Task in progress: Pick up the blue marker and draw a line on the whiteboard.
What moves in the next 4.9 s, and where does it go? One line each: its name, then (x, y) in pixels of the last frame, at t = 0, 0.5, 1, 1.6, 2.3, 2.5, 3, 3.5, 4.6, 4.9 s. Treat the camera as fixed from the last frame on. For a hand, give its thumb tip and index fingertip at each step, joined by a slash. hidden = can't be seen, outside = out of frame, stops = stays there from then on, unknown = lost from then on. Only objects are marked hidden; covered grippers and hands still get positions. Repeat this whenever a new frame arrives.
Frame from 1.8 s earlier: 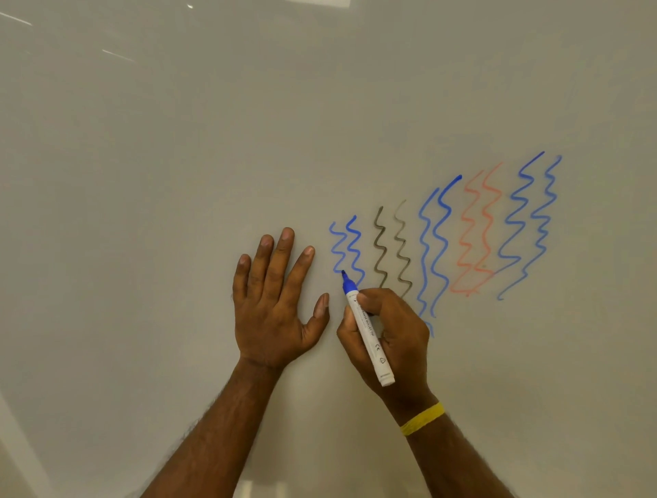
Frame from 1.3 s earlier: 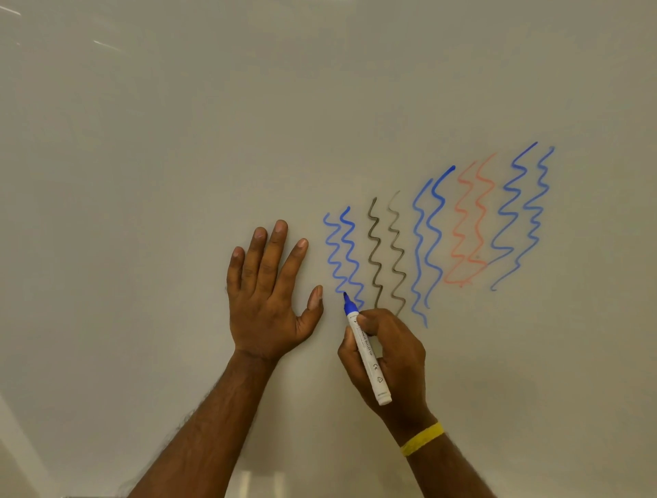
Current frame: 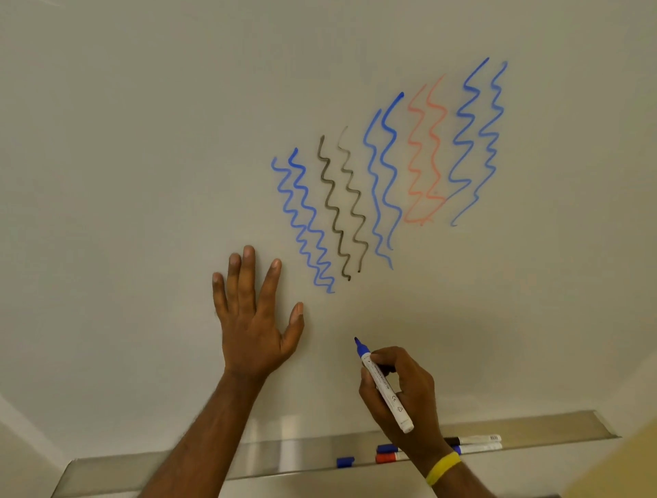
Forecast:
blue whiteboard marker with black-and-white barrel: (386, 387) (414, 418) (441, 452) (454, 457) (461, 454) (463, 456) (480, 470) (488, 491) (451, 472) (433, 453)
blue marker cap: (345, 462) (345, 462) (345, 462) (349, 463) (387, 444) (407, 449) (437, 468) (449, 490) (418, 476) (408, 459)
left hand: (297, 298)/(273, 256) (342, 445)/(335, 396) (353, 486)/(347, 441) (346, 463)/(353, 455) (379, 449)/(384, 440) (398, 451)/(403, 441) (422, 468)/(429, 456) (432, 488)/(441, 478) (408, 476)/(406, 467) (393, 455)/(391, 450)
right hand: (360, 373)/(369, 363) (392, 412)/(396, 409) (419, 446)/(418, 448) (430, 451)/(430, 452) (445, 449)/(437, 452) (447, 449)/(438, 451) (457, 462)/(448, 464) (466, 486)/(454, 490) (448, 475)/(448, 449) (421, 454)/(415, 446)

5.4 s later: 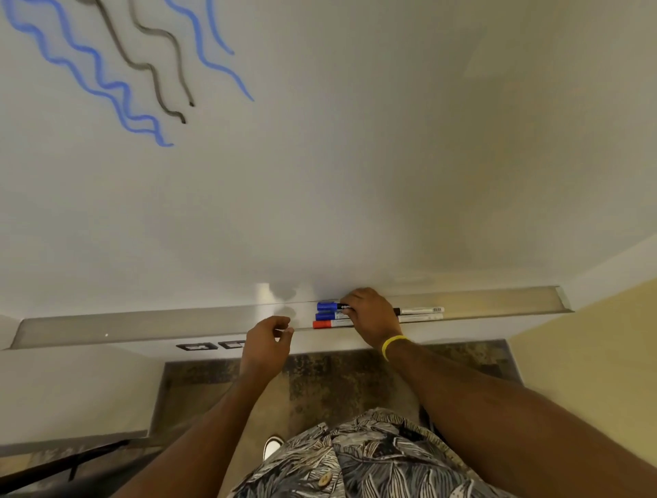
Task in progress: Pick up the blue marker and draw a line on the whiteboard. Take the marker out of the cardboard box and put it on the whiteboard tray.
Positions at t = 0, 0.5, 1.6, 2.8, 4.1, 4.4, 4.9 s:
blue whiteboard marker with black-and-white barrel: (344, 306) (342, 309) (349, 319) hidden hidden hidden hidden
blue marker cap: (325, 306) (323, 308) (324, 320) hidden hidden hidden hidden
left hand: (289, 329)/(286, 319) (290, 325)/(287, 315) (262, 423)/(208, 382) outside outside outside outside
right hand: (345, 306)/(342, 299) (345, 308)/(342, 299) (297, 409)/(292, 332) outside outside outside outside

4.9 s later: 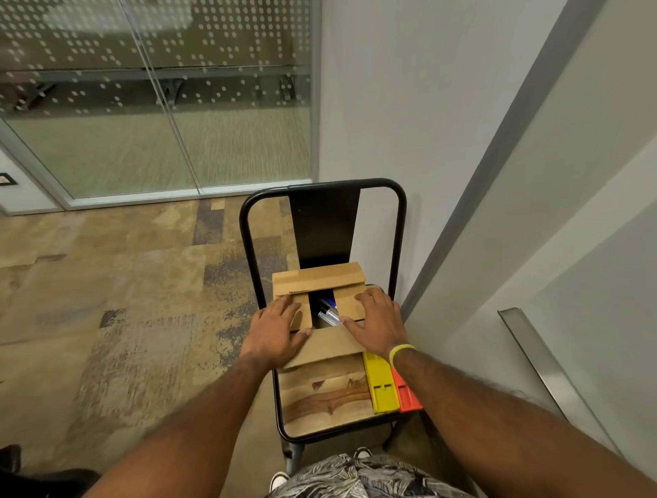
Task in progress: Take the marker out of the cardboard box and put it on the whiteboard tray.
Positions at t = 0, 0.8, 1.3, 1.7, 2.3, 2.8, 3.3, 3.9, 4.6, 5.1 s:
white marker with blue cap: (332, 306) (332, 306) (332, 306) (332, 306) (332, 306) (331, 311) (331, 317) (332, 312) (321, 307) (260, 303)
white marker with black cap: hidden (330, 312) (330, 312) (330, 312) (330, 312) (330, 312) (324, 319) (319, 315) (311, 308) (249, 306)
left hand: (311, 327)/(297, 299) (318, 319)/(295, 266) (291, 297)/(270, 264) (251, 302)/(236, 288) (253, 309)/(239, 301) (264, 304)/(243, 291) (242, 299)/(230, 290) (240, 290)/(233, 282) (311, 278)/(322, 274) (247, 278)/(259, 274)
right hand: (341, 318)/(355, 296) (329, 316)/(353, 281) (369, 284)/(378, 271) (388, 296)/(388, 282) (341, 298)/(338, 296) (324, 324)/(333, 303) (321, 328)/(325, 310) (322, 323)/(324, 319) (303, 303)/(295, 297) (326, 318)/(329, 314)

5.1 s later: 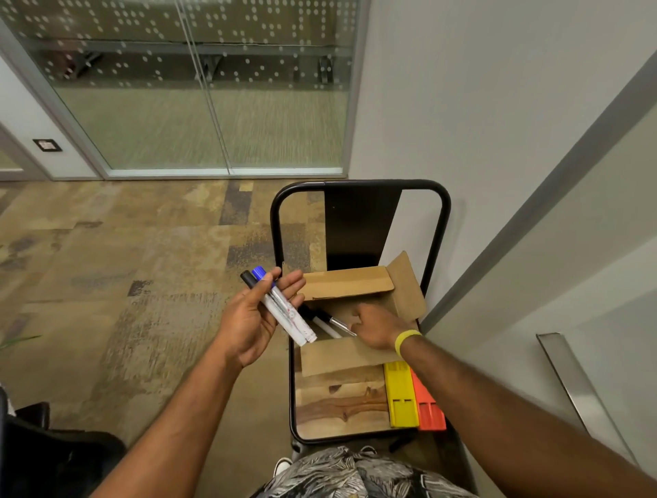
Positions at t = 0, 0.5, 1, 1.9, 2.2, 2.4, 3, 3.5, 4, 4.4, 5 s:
white marker with blue cap: (285, 305) (267, 319) (263, 322) (283, 311) (310, 315) (336, 325) (444, 454) outside outside outside outside
white marker with black cap: (274, 309) (254, 321) (251, 323) (271, 314) (298, 317) (324, 326) (439, 449) outside outside outside outside
white marker with black cap: (338, 324) (335, 321) (338, 320) (344, 319) (363, 299) (390, 319) (501, 482) outside outside outside outside
white marker with green cap: (325, 327) (325, 327) (322, 324) (348, 312) (376, 309) (407, 338) outside outside outside outside outside
left hand: (274, 278)/(286, 274) (254, 291)/(266, 287) (251, 294)/(263, 290) (270, 282)/(283, 278) (302, 282)/(314, 279) (333, 291)/(345, 289) (465, 425)/(476, 435) outside outside outside outside
right hand: (349, 324)/(353, 318) (337, 324)/(341, 316) (312, 318)/(321, 313) (339, 321)/(334, 320) (348, 296)/(342, 290) (373, 311)/(365, 304) (483, 466)/(472, 436) outside outside outside outside

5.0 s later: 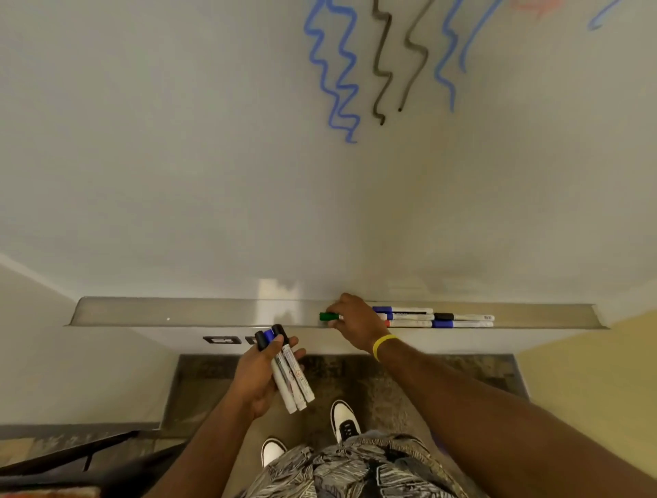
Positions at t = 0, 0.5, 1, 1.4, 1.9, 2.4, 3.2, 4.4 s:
white marker with blue cap: (286, 370) (285, 361) (289, 354) (301, 349) (297, 355) (302, 353) (332, 309) (332, 309)
white marker with black cap: (277, 373) (271, 370) (277, 362) (290, 356) (286, 363) (290, 360) (283, 365) (268, 322)
white marker with black cap: (295, 363) (293, 354) (297, 347) (308, 343) (328, 315) stops
white marker with green cap: (346, 317) (331, 318) stops
left hand: (281, 341)/(286, 336) (276, 334)/(279, 328) (280, 329)/(283, 324) (291, 324)/(296, 323) (288, 328)/(289, 325) (291, 328)/(295, 325) (284, 334)/(285, 331) (243, 343)/(249, 340)
right hand: (328, 320)/(328, 312) (314, 319)/(311, 307) (308, 316)/(307, 318) (300, 334)/(299, 326) (323, 313)/(321, 308) (309, 323)/(310, 325) (329, 317)/(324, 305) (271, 323)/(268, 316)

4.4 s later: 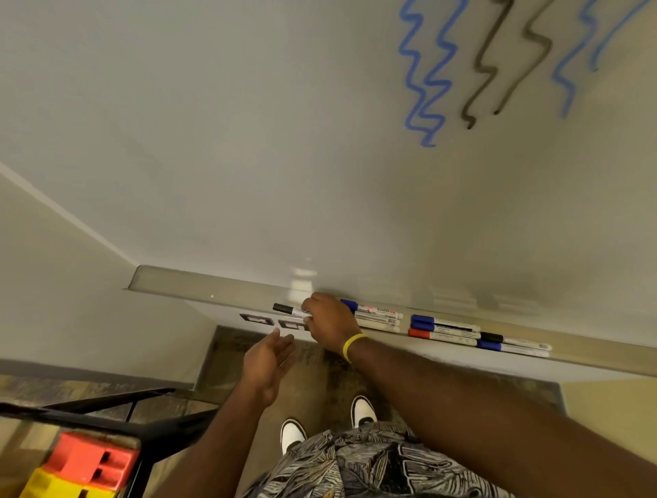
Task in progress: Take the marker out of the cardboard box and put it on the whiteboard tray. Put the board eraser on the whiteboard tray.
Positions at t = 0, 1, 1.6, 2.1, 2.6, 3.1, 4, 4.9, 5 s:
left hand: (279, 332)/(285, 330) (263, 355)/(254, 344) (262, 424)/(210, 398) outside outside outside outside outside outside
right hand: (308, 316)/(305, 309) (325, 314)/(313, 302) (282, 390)/(265, 330) (211, 477)/(176, 412) outside outside outside outside outside

